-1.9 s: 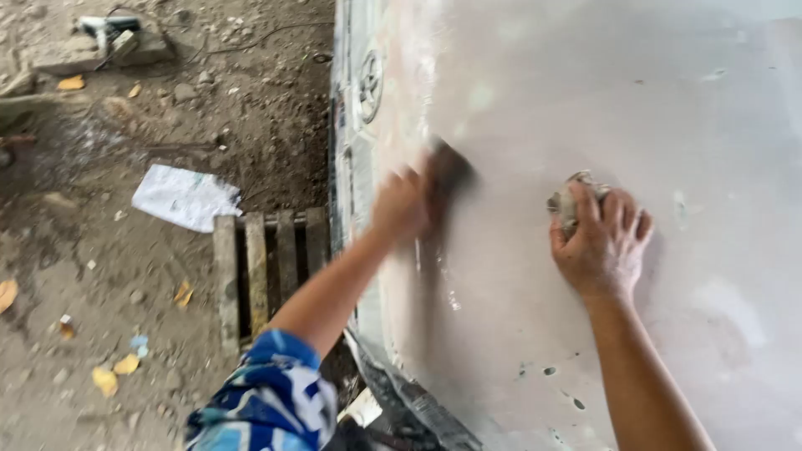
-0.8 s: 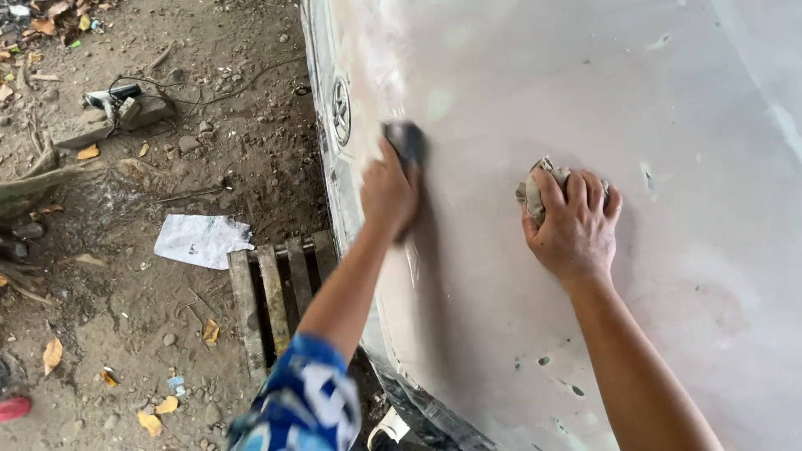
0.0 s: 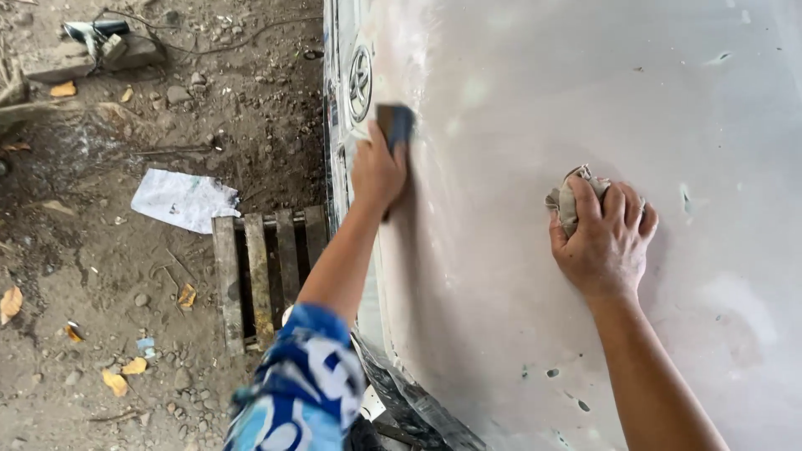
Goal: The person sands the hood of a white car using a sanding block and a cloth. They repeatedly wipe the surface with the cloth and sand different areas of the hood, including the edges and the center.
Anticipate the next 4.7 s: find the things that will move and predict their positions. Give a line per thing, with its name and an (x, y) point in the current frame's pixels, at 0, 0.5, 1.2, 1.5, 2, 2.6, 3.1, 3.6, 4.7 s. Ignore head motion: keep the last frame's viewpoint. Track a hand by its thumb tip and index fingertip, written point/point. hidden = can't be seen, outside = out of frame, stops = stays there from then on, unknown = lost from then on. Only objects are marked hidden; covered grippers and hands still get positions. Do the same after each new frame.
dark sanding block: (392, 150) (382, 159) (449, 258) (420, 144) (430, 174) (443, 236) (445, 213) (440, 161) (453, 139)
left hand: (405, 144)/(375, 122) (391, 144)/(355, 133) (456, 278)/(442, 233) (429, 139)/(393, 113) (434, 178)/(407, 143) (447, 247)/(432, 199) (445, 228)/(436, 178) (448, 165)/(428, 122) (455, 154)/(431, 110)
right hand: (555, 216)/(575, 183) (556, 217)/(578, 186) (562, 220)/(582, 185) (560, 215)/(580, 181) (560, 219)/(579, 183) (545, 223)/(562, 185) (552, 228)/(570, 189) stops

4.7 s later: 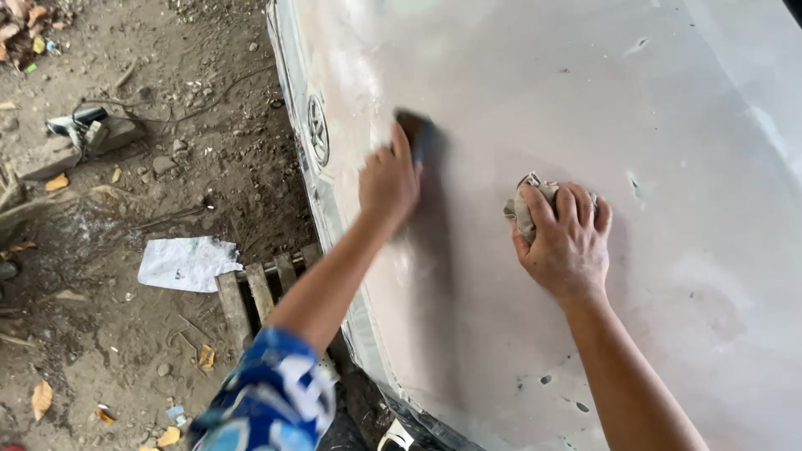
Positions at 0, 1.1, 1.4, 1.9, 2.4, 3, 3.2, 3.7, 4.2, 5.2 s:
dark sanding block: (409, 157) (433, 141) (451, 180) (413, 220) (399, 209) (350, 105) (400, 171) (391, 208) (397, 196) (394, 146)
crumpled gray cloth: (535, 205) (543, 199) (541, 197) (541, 197) (537, 204) (536, 210) (540, 210) (543, 214) (545, 214) (551, 222)
left hand: (413, 170)/(383, 133) (435, 153)/(423, 106) (458, 189)/(457, 144) (415, 224)/(402, 179) (409, 216)/(390, 170) (358, 105)/(328, 73) (412, 183)/(387, 141) (407, 225)/(387, 180) (405, 215)/(392, 170) (403, 151)/(384, 112)
right hand: (516, 227)/(528, 190) (522, 220)/(534, 181) (519, 217)/(530, 179) (524, 221)/(533, 181) (522, 228)/(532, 188) (518, 230)/(529, 193) (522, 231)/(534, 193) (526, 236)/(538, 199) (527, 234)/(541, 196) (532, 239)/(544, 204)

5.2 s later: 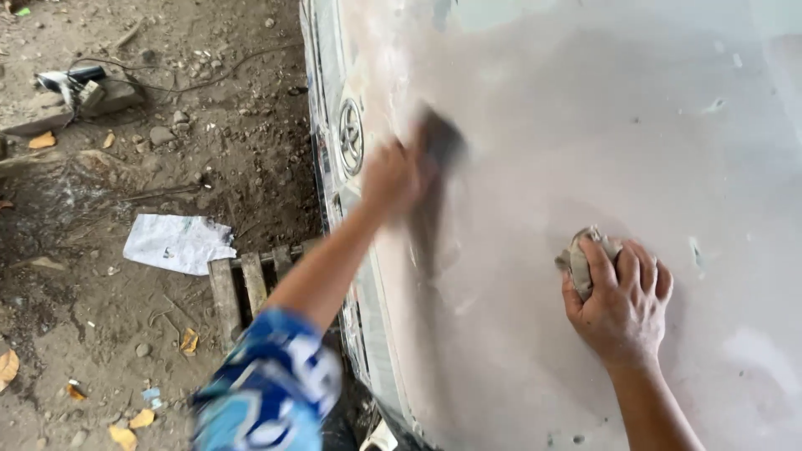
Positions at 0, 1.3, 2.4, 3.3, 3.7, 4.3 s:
dark sanding block: (424, 160) (400, 348) (395, 326) (439, 320) (500, 415) (397, 296)
crumpled gray cloth: (590, 261) (605, 230) (624, 205) (629, 199) (605, 204) (515, 286)
left hand: (433, 167)/(416, 124) (414, 348)/(375, 314) (406, 324)/(373, 290) (439, 329)/(428, 303) (508, 444)/(526, 398) (392, 309)/(418, 298)
right hand: (568, 274)/(586, 241) (577, 267)/(597, 246) (598, 256)/(610, 231) (604, 254)/(615, 229) (583, 247)/(579, 236) (474, 283)/(485, 265)

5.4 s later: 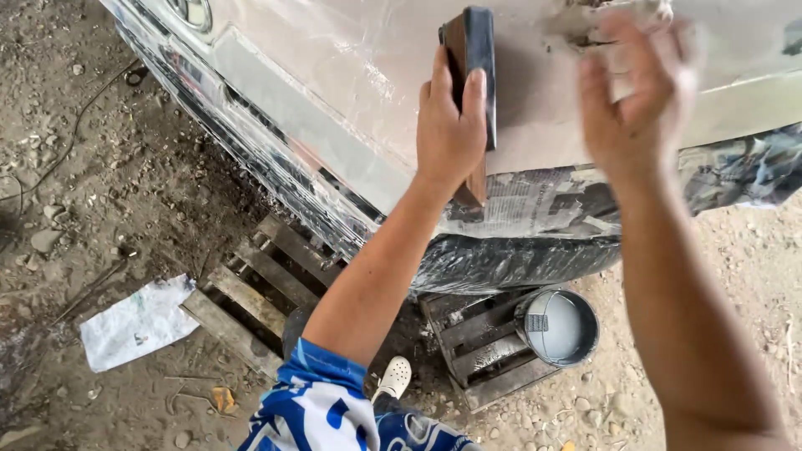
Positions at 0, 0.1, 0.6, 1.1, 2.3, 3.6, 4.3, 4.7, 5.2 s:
dark sanding block: (471, 94) (481, 104) (477, 154) (474, 180) (459, 193) (442, 200) (442, 194) (407, 200) (456, 194)
crumpled gray cloth: (608, 28) (559, 66) stops
left hand: (481, 77)/(442, 46) (477, 104)/(438, 72) (386, 137)/(394, 98) (366, 120)/(355, 66) (366, 126)/(354, 72) (370, 126)/(357, 73) (368, 116)/(346, 66) stops
right hand: (595, 67)/(615, 29) (514, 101)/(522, 65) (484, 184)/(450, 148) (477, 197)/(442, 196) (466, 216)/(427, 199) (439, 216)/(390, 191) (437, 207)/(394, 179) (409, 223)/(373, 188) (456, 222)/(420, 190)

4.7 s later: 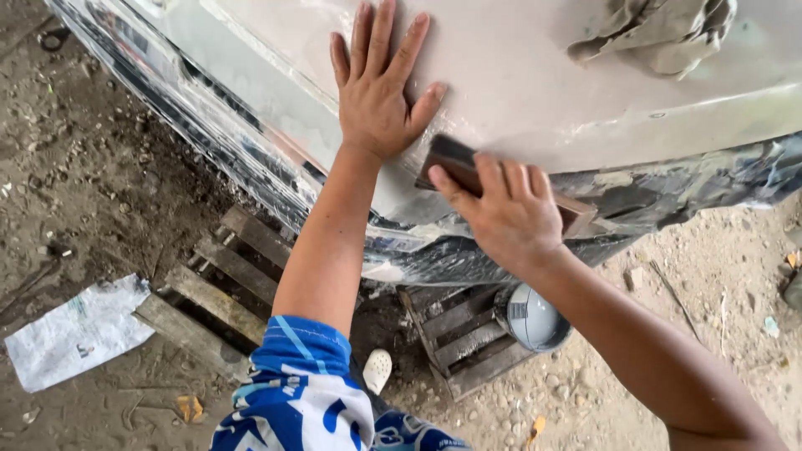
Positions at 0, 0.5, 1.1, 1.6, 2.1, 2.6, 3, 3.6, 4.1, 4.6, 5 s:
dark sanding block: (489, 183) (547, 175) (498, 178) (556, 171) (498, 184) (536, 156) (560, 167) (512, 181) (596, 171) (525, 175) (515, 167)
left hand: (442, 82)/(421, 19) (440, 82)/(424, 18) (439, 77)/(422, 12) (434, 83)/(420, 19) (435, 81)/(421, 16) (432, 78)/(420, 14) (430, 74)/(417, 9) (434, 74)/(423, 12) (432, 72)/(417, 7) stops
right hand: (488, 210)/(450, 171) (540, 207)/(504, 172) (492, 194)/(455, 174) (557, 183)/(530, 165) (493, 212)/(448, 177) (527, 177)/(508, 147) (554, 177)/(544, 160) (496, 190)/(528, 162) (569, 178)/(602, 165) (526, 184)/(552, 163) (507, 175)/(509, 157)

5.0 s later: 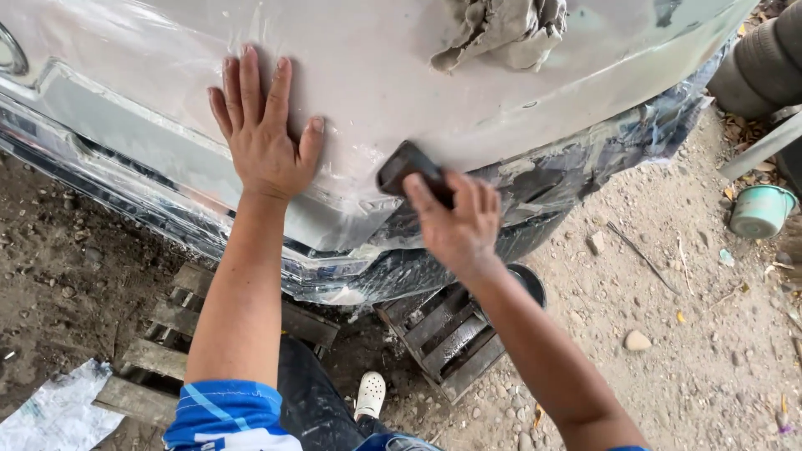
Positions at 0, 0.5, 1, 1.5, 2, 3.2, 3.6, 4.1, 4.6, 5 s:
dark sanding block: (424, 183) (499, 149) (538, 139) (462, 170) (544, 129) (571, 117) (595, 105) (559, 103) (522, 123) (520, 114)
left hand: (317, 112)/(283, 58) (309, 113)/(276, 57) (311, 114)/(280, 57) (316, 112)/(284, 52) (311, 113)/(276, 55) (382, 126)/(369, 61) (379, 123)/(368, 61) (378, 119)/(367, 56) (371, 116)/(364, 54) (366, 114)/(359, 51)
right hand: (421, 190)/(411, 177) (478, 167)/(497, 138) (504, 149)/(547, 118) (444, 187)/(483, 143) (526, 138)/(569, 119) (550, 115)/(614, 82) (567, 108)/(632, 77) (536, 103)/(608, 72) (504, 130)/(568, 93) (504, 120)/(561, 82)

